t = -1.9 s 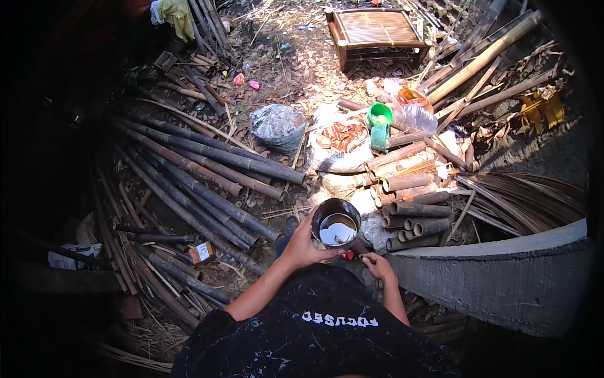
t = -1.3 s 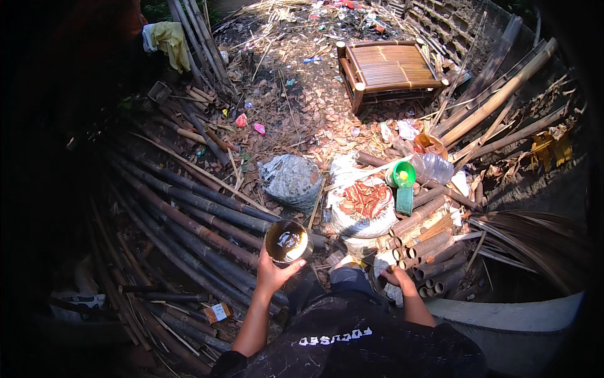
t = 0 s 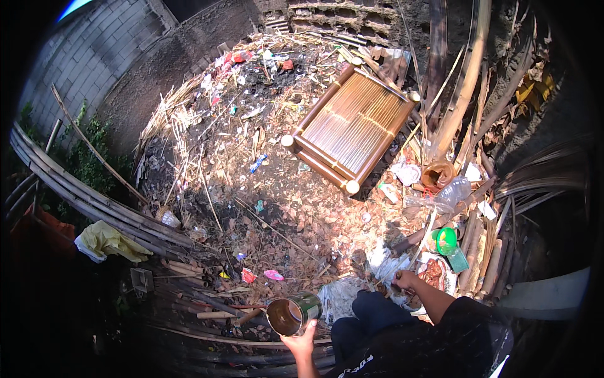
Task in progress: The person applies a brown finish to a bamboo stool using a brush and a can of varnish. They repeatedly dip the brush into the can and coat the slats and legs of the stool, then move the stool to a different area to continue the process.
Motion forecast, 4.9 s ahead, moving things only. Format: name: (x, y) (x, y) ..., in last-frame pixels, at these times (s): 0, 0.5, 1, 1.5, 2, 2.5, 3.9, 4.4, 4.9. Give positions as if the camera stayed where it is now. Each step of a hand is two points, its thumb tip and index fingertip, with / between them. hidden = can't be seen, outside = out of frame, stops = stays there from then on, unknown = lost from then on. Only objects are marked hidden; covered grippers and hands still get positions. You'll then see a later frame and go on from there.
green varnish can: (293, 315) (252, 254) (261, 202) (269, 143) (257, 142) (249, 164) (267, 129) (272, 129) (274, 128)
wooden-handled paintbrush: (397, 282) (391, 276) (393, 241) (364, 164) (373, 118) (317, 136) (359, 99) (321, 127) (335, 123)
left hand: (316, 320)/(285, 310) (271, 268)/(250, 251) (276, 216)/(260, 200) (283, 150)/(264, 146) (273, 141)/(253, 147) (264, 170)/(243, 166) (282, 130)/(264, 134) (286, 129)/(267, 135) (287, 130)/(264, 132)
right hand: (392, 283)/(395, 281) (390, 272)/(394, 271) (393, 237)/(395, 238) (364, 161)/(365, 163) (374, 122)/(375, 121) (318, 137)/(317, 136) (358, 99)/(359, 99) (320, 130)/(319, 129) (336, 128)/(334, 124)

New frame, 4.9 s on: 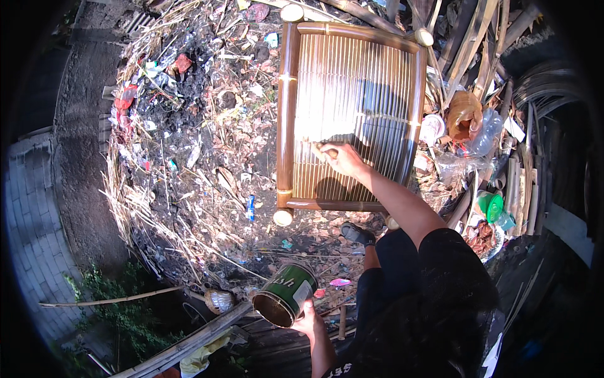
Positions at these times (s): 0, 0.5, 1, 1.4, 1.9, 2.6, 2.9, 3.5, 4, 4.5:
green varnish can: (284, 295) (292, 289) (298, 285) (298, 280) (302, 282) (302, 286) (304, 285) (305, 288) (303, 300) (328, 323)
wooden-handled paintbrush: (323, 150) (370, 133) (381, 180) (402, 166) (401, 190) (402, 177) (400, 192) (405, 177) (404, 206) (401, 255)
left hand: (308, 298)/(275, 301) (316, 293)/(284, 292) (325, 292)/(285, 291) (324, 285)/(304, 280) (327, 289)/(314, 280) (323, 298)/(316, 289) (326, 294)/(318, 284) (331, 297)/(321, 292) (326, 310)/(293, 301) (345, 332)/(314, 317)
right hand: (330, 158)/(323, 151) (370, 131)/(368, 127) (380, 179)/(379, 177) (402, 172)/(402, 169) (402, 191)/(402, 188) (405, 175)/(408, 173) (404, 180)/(406, 179) (407, 170)/(406, 167) (400, 205)/(400, 204) (403, 251)/(403, 249)

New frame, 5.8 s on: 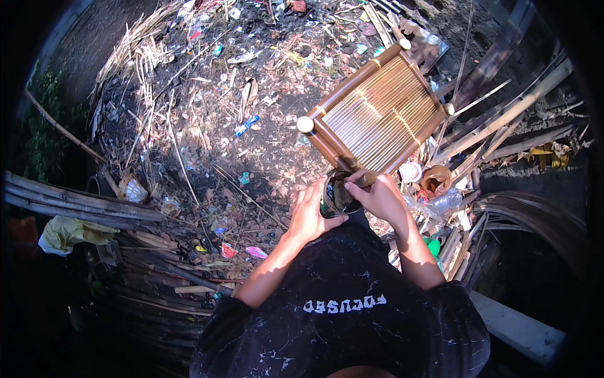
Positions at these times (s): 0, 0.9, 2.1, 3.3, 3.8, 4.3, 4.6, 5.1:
green varnish can: (339, 194) (337, 194) (289, 166) (247, 154) (233, 118) (225, 90) (238, 80) (244, 66)
wooden-handled paintbrush: (354, 187) (352, 191) (374, 157) (364, 144) (356, 124) (398, 87) (359, 106) (413, 71)
left hand: (345, 220)/(324, 177) (338, 220)/(319, 178) (305, 182)/(283, 158) (268, 164)/(239, 152) (251, 123)/(230, 120) (245, 91)/(220, 97) (253, 83)/(234, 86) (259, 69)/(236, 74)
right hand: (351, 186)/(354, 184) (356, 192)/(355, 187) (392, 164)/(385, 165) (380, 146)/(374, 149) (364, 122)/(364, 126) (399, 86)/(401, 89) (362, 110)/(364, 105) (408, 73)/(413, 73)

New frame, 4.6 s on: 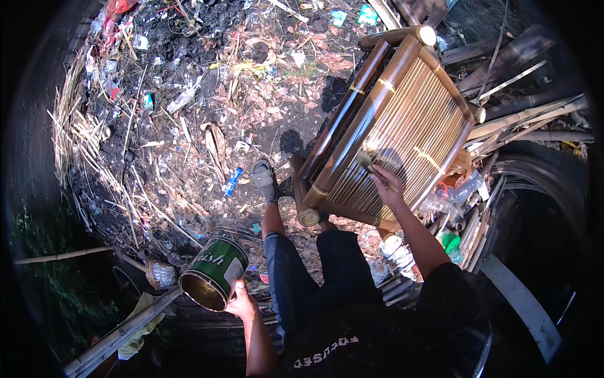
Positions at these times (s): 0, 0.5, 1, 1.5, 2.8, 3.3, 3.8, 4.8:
green varnish can: (214, 274) (203, 245) (203, 235) (212, 234) (208, 246) (202, 262) (200, 254) (210, 247)
wooden-handled paintbrush: (371, 166) (442, 79) (415, 156) (383, 177) (334, 183) (302, 170) (315, 146) (319, 200)
left hand: (236, 279)/(214, 277) (228, 254)/(201, 250) (229, 244)/(208, 238) (236, 247)/(221, 237) (232, 246)/(227, 244) (219, 262)/(211, 261) (219, 255)/(215, 248) (233, 253)/(229, 249)
right hand: (377, 175)/(378, 163) (435, 85)/(440, 80) (421, 163)/(421, 153) (385, 185)/(384, 176) (338, 183)/(339, 174) (302, 167)/(304, 161) (315, 147)/(316, 144) (320, 202)/(318, 195)

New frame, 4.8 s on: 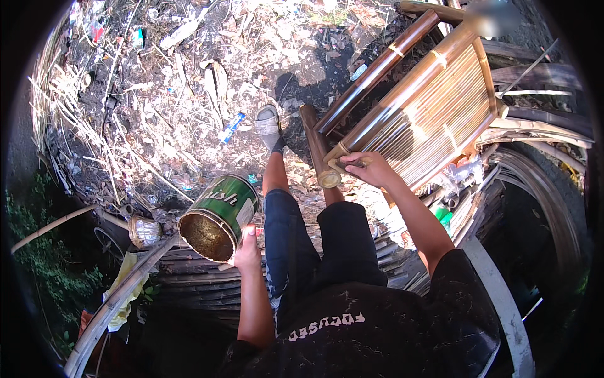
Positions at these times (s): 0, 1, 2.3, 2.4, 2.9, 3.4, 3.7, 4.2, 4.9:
green varnish can: (218, 218) (317, 206) (416, 236) (410, 245) (343, 266) (328, 277) (310, 276) (274, 278) (342, 284)
wooden-handled paintbrush: (346, 164) (396, 196) (381, 201) (388, 216) (396, 211) (391, 221) (382, 215) (348, 199) (355, 267)
left hand: (249, 225)/(242, 219) (336, 229)/(303, 208) (409, 262)/(406, 223) (400, 270)/(401, 232) (342, 286)/(328, 254) (338, 287)/(316, 268) (321, 285)/(300, 274) (289, 287)/(263, 275) (338, 292)/(336, 276)
right hand: (349, 167)/(345, 159) (399, 194)/(400, 195) (382, 206)/(381, 204) (392, 216)/(391, 215) (396, 213)/(399, 211) (391, 220)/(393, 218) (378, 216)/(379, 213) (346, 201)/(351, 190) (349, 265)/(345, 265)

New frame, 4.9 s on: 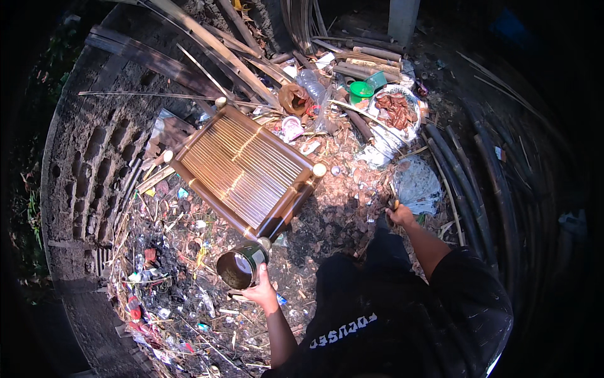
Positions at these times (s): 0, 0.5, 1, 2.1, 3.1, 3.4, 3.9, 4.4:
green varnish can: (243, 265) (357, 146) (434, 113) (463, 60) (466, 20) (462, 12) (451, 1) outside
wooden-handled paintbrush: (393, 201) (454, 264) (454, 250) (503, 174) (490, 97) (480, 109) (485, 65) (467, 42)
left hand: (264, 266)/(243, 267) (369, 160)/(348, 148) (450, 130)/(431, 111) (475, 72)/(462, 63) (471, 26)/(463, 17) (467, 18)/(458, 11) (456, 5)/(448, 0) outside
right hand: (385, 211)/(393, 213) (447, 266)/(447, 269) (452, 242)/(447, 248) (498, 169)/(497, 172) (490, 94)/(488, 97) (482, 105)/(481, 107) (483, 62)/(482, 64) (465, 39)/(465, 42)

